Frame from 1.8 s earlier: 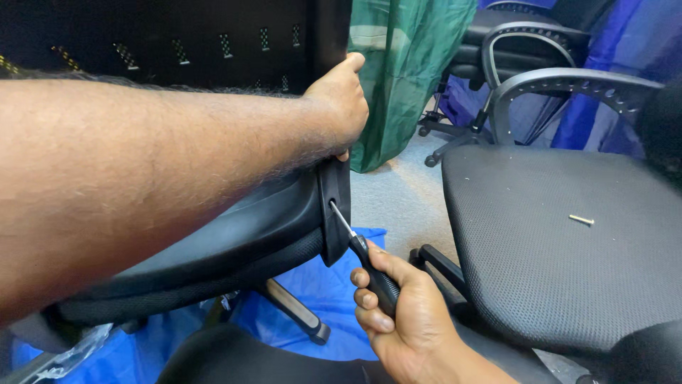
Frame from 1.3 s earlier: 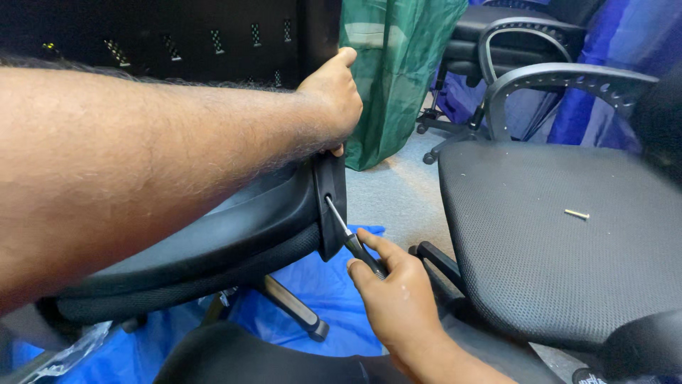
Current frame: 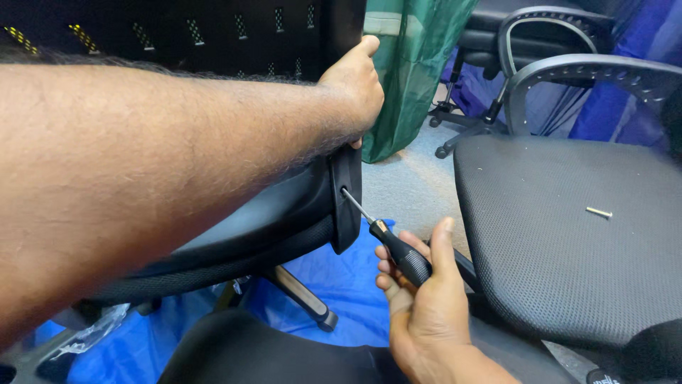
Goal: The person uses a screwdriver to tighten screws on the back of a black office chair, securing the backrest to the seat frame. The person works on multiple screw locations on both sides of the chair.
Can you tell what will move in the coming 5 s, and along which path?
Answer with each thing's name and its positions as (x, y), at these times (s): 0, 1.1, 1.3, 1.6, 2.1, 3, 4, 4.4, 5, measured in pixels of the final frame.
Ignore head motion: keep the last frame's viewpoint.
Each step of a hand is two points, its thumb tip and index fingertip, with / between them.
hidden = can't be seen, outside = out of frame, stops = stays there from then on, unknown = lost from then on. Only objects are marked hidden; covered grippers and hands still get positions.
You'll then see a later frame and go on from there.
black-handled screwdriver: (389, 239) (387, 235) (384, 230) (388, 222) (380, 228) (375, 230) (384, 238) (372, 233) (374, 239)
right hand: (450, 221)/(398, 232) (420, 230)/(392, 243) (404, 230)/(389, 237) (399, 226)/(404, 221) (384, 235)/(385, 217) (385, 232)/(389, 220) (421, 227)/(386, 238) (357, 239)/(369, 222) (378, 244)/(379, 234)

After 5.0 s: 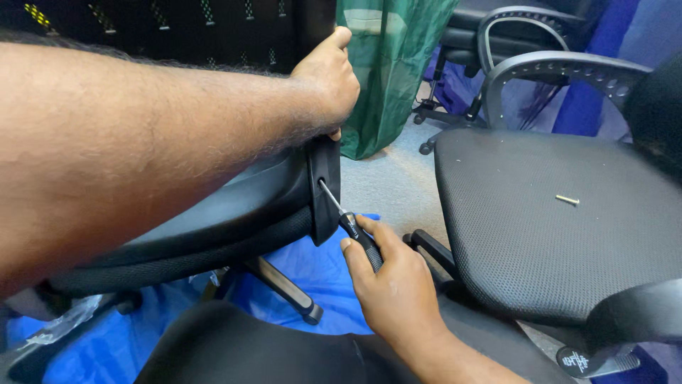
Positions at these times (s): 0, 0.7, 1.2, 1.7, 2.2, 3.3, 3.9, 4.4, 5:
black-handled screwdriver: (355, 230) (353, 222) (369, 227) (367, 231) (356, 236) (367, 221) (371, 225) (361, 237) (352, 241)
right hand: (358, 234)/(361, 226) (367, 230)/(368, 230) (411, 219)/(371, 246) (359, 244)/(372, 229) (369, 231)/(360, 247) (406, 213)/(381, 212) (409, 221)/(372, 213) (393, 227)/(357, 241) (356, 226)/(342, 235)

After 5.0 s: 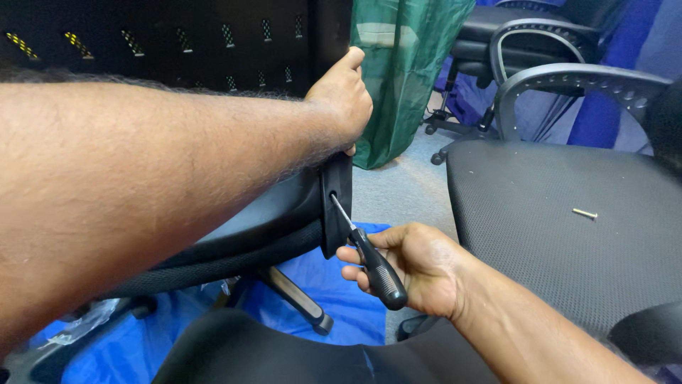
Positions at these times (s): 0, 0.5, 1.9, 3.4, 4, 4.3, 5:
black-handled screwdriver: (367, 251) (336, 266) (361, 254) (356, 266) (349, 244) (352, 239) (352, 248)
left hand: (343, 156)/(336, 110) (343, 159)/(335, 115) (327, 164)/(350, 105) (324, 155)/(350, 110) stops
right hand: (370, 236)/(357, 245) (337, 240)/(328, 249) (360, 231)/(341, 237) (328, 234)/(331, 255) (327, 251)/(332, 241) (352, 237)/(341, 217) (339, 276)/(347, 233)

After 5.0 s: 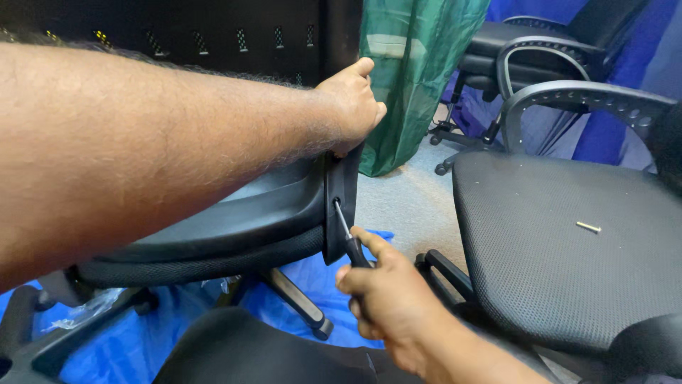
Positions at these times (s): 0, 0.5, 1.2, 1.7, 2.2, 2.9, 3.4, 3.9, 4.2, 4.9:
black-handled screwdriver: (356, 254) (371, 254) (383, 251) (374, 252) (371, 240) (379, 253) (393, 238) (371, 242) (378, 247) (379, 247)
right hand: (343, 282)/(351, 238) (399, 248)/(370, 252) (456, 241)/(397, 247) (365, 263)/(370, 253) (382, 253)/(376, 245) (399, 242)/(374, 253) (450, 233)/(402, 240) (375, 254)/(379, 247) (415, 238)/(370, 243) (413, 253)/(389, 251)

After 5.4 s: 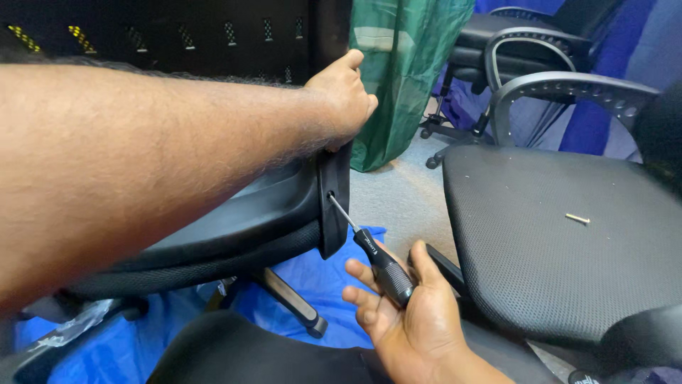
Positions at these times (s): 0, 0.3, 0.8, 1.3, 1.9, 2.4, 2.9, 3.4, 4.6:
black-handled screwdriver: (372, 250) (368, 250) (364, 252) (361, 225) (362, 208) (358, 202) (361, 187) (373, 182) (369, 185)
left hand: (327, 149)/(352, 109) (329, 149)/(352, 109) (329, 149)/(349, 108) (202, 44)/(263, 15) (326, 131)/(330, 99) (322, 133)/(334, 98) stops
right hand: (415, 239)/(366, 249) (365, 260)/(370, 259) (383, 248)/(364, 253) (380, 220)/(363, 235) (366, 215)/(363, 211) (345, 235)/(368, 199) (366, 196)/(361, 205) (415, 170)/(373, 188) (409, 169)/(361, 186)

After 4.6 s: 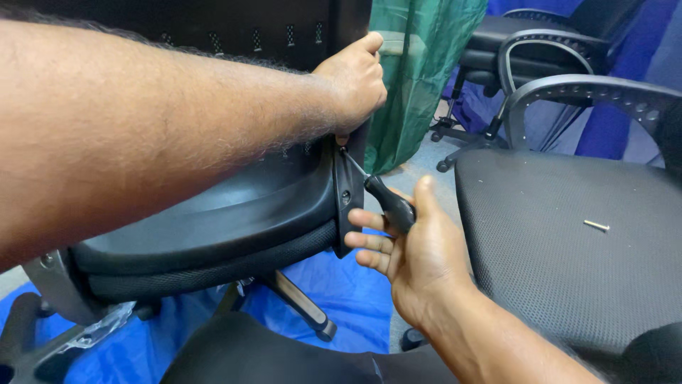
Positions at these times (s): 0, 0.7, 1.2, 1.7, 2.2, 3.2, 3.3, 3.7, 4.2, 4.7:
black-handled screwdriver: (378, 190) (363, 204) (374, 203) (370, 203) (362, 253) (359, 264) (358, 262) (368, 255) (362, 258) (356, 261)
right hand: (419, 175)/(370, 191) (385, 205)/(352, 221) (376, 195)/(354, 204) (376, 189)/(359, 197) (370, 230)/(350, 243) (350, 257)/(342, 273) (355, 257)/(343, 273) (369, 236)/(340, 250) (369, 248)/(355, 261) (355, 237)/(351, 257)

